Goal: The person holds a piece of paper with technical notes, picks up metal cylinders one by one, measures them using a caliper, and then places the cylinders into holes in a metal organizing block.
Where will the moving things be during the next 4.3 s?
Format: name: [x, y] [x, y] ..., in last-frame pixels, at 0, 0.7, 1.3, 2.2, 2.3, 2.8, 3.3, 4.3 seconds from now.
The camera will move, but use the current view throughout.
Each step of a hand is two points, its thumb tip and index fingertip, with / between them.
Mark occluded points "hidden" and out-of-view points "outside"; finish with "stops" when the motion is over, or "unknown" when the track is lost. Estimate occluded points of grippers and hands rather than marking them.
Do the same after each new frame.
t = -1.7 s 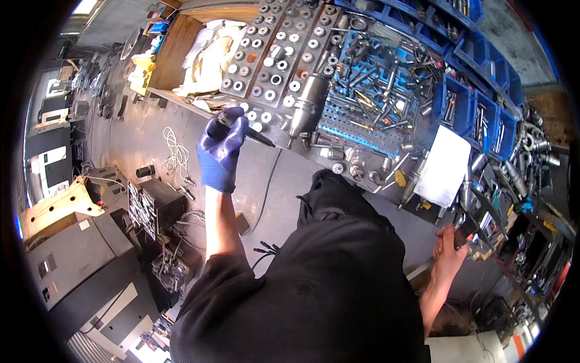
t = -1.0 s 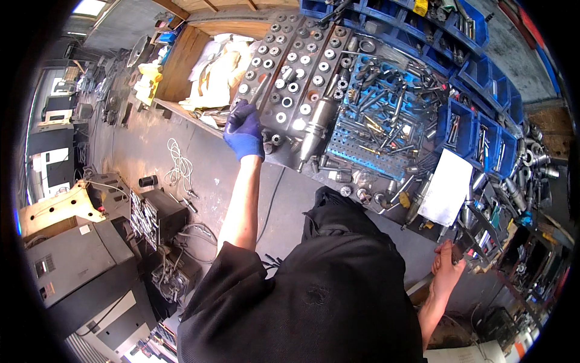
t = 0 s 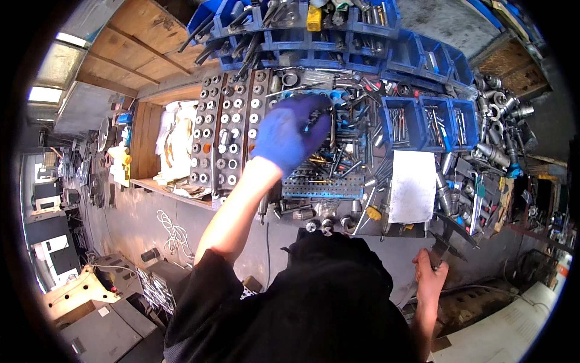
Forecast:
thick tapered steel cylinder: hidden [373, 59] [394, 92] [361, 178] [365, 180] [374, 173] [396, 170] [409, 214]
left hand: [324, 118]/[326, 100] [368, 41]/[375, 48] [393, 122]/[408, 124] [369, 255]/[393, 199] [369, 260]/[397, 206] [374, 253]/[404, 202] [367, 241]/[395, 196] [361, 237]/[398, 215]
right hand: [423, 249]/[417, 263] [430, 257]/[421, 270] [432, 252]/[424, 264] [432, 248]/[425, 261] stops

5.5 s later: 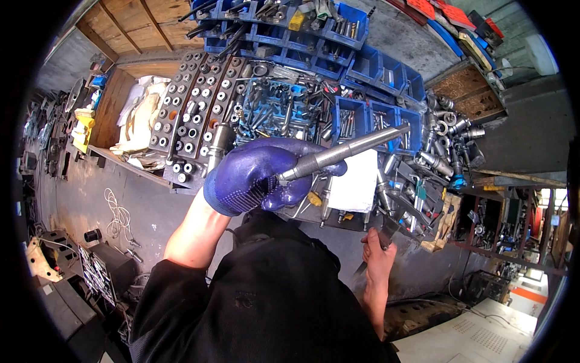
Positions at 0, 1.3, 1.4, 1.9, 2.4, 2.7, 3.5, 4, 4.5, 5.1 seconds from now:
thick tapered steel cylinder: [343, 152] [328, 138] [325, 139] [325, 129] [302, 78] [322, 67] hidden hidden hidden hidden
left hand: [300, 155]/[335, 165] [292, 157]/[303, 139] [287, 156]/[303, 141] [291, 141]/[299, 127] [286, 77]/[292, 84] [319, 65]/[324, 70] [348, 69]/[348, 78] [336, 67]/[335, 72] [350, 88]/[346, 87] [342, 90]/[343, 87]

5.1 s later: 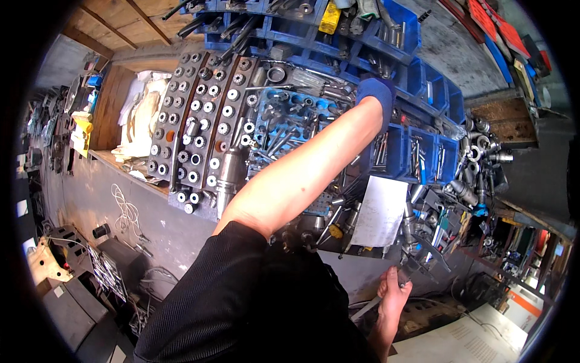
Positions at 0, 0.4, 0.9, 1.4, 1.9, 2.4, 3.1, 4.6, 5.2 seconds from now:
large vernier caliper: [410, 268] [410, 265] [409, 264] [401, 259] [384, 253] [367, 259] [359, 258] [419, 263] [449, 306]
long slender steel cylinder: hidden hidden hidden hidden hidden hidden hidden [364, 242] [377, 302]
left hand: [375, 106]/[376, 101] [364, 102]/[366, 94] [361, 93]/[363, 86] [387, 113]/[387, 111] [292, 142]/[320, 130] [285, 203]/[305, 179] [306, 96]/[301, 85] [311, 257]/[314, 245] [332, 307]/[340, 292]
right hand: [393, 266]/[386, 278] [392, 265]/[385, 277] [391, 264]/[384, 276] [385, 259]/[378, 272] [365, 259]/[362, 269] [350, 266]/[355, 265] [349, 272]/[360, 256] [400, 276]/[404, 263] [429, 299]/[420, 298]

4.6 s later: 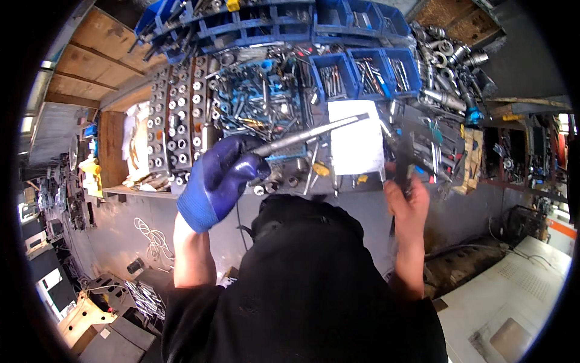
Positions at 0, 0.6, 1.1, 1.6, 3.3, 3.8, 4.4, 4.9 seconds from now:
large vernier caliper: [404, 163] [452, 192] [423, 183] [420, 188] [438, 197] stops
long slender steel cylinder: [306, 134] [345, 197] [333, 200] stops
left hand: [252, 155]/[261, 151] [289, 206]/[293, 187] [281, 207]/[290, 192] [279, 203]/[283, 191] [294, 209]/[293, 185] [294, 212]/[292, 186] stops
right hand: [387, 183]/[389, 169] [419, 186]/[412, 193] [401, 186]/[390, 199] [388, 189]/[384, 196] [391, 202]/[396, 190] stops

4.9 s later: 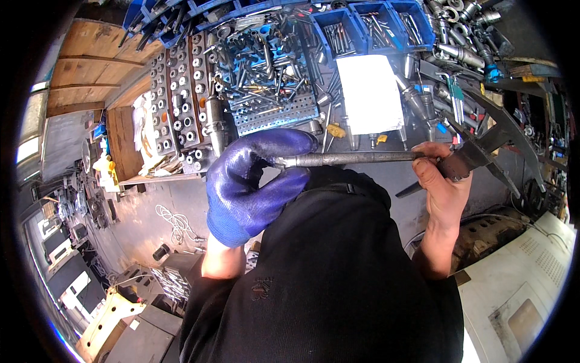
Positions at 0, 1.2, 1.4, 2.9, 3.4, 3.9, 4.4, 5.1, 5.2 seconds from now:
large vernier caliper: [468, 159] [454, 162] [460, 167] [443, 125] [441, 126] [433, 132] [443, 138] stops
long slender steel cylinder: [348, 158] [364, 174] [372, 177] [197, 46] [233, 18] [259, 12] hidden hidden hidden
left hand: [303, 176]/[299, 147] [330, 190]/[337, 172] [338, 190]/[346, 171] [186, 56]/[198, 63] [232, 20]/[235, 26] [255, 20]/[257, 22] [297, 12]/[296, 14] [269, 6]/[266, 4] [269, 4]/[266, 3]
right hand: [414, 163]/[420, 150] [414, 170]/[418, 163] [421, 174]/[425, 167] [422, 126]/[412, 137] [428, 128]/[416, 137] [417, 133]/[406, 144] [426, 138]/[414, 148] [430, 141]/[418, 152] [430, 140]/[417, 151]

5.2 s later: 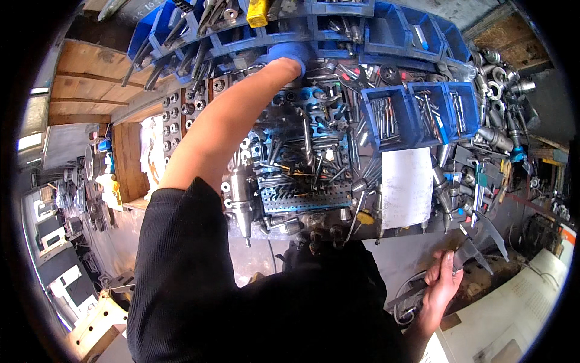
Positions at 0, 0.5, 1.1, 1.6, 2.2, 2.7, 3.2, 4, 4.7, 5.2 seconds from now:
large vernier caliper: [463, 254] [461, 246] [458, 246] [458, 249] [458, 248] [458, 252] [457, 251] [468, 274] [465, 302] [464, 306]
short shiny steel cylinder: hidden hidden hidden hidden hidden hidden hidden [388, 283] [394, 308] [397, 313]
left hand: [308, 50]/[304, 46] [321, 49]/[314, 43] [317, 53]/[311, 52] [319, 47]/[312, 44] [316, 49]/[312, 53] [317, 52]/[311, 53] [308, 58]/[306, 60] [349, 284]/[359, 269] [359, 318]/[369, 301] [364, 323]/[374, 315]
right hand: [451, 252]/[437, 257] [450, 245]/[437, 252] [446, 244]/[433, 250] [447, 247]/[435, 252] [446, 247]/[434, 253] [447, 251]/[435, 257] [447, 250]/[436, 255] [447, 278]/[435, 272] [432, 305]/[435, 294] [428, 309]/[433, 298]

